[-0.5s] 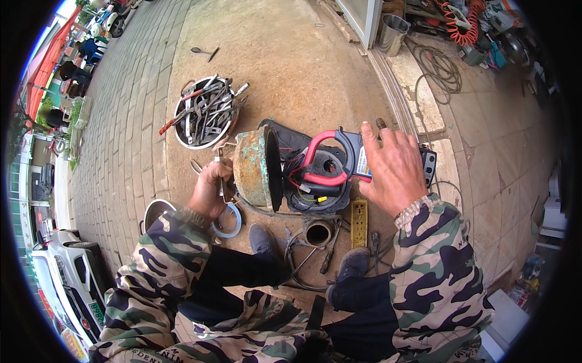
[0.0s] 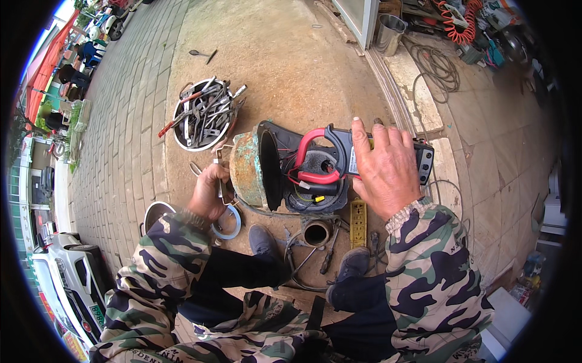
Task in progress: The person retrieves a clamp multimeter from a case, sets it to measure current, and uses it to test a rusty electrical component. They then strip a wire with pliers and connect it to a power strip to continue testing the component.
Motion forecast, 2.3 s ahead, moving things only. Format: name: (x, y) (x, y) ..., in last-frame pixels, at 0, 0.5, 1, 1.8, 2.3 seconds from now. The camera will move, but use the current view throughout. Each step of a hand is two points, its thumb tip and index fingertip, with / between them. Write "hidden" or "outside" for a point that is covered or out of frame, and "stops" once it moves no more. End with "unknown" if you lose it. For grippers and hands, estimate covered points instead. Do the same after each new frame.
rusty green pump cover with handle: (252, 169) (253, 172) (257, 171) (266, 173) (268, 171)
left hand: (226, 171)/(230, 171) (225, 177)/(242, 165) (230, 173)/(229, 175) (237, 175)/(254, 160) (239, 169)/(250, 167)
right hand: (360, 173)/(360, 120) (356, 165)/(351, 127) (349, 183)/(355, 133) (347, 182)/(357, 136) (363, 164)/(378, 115)

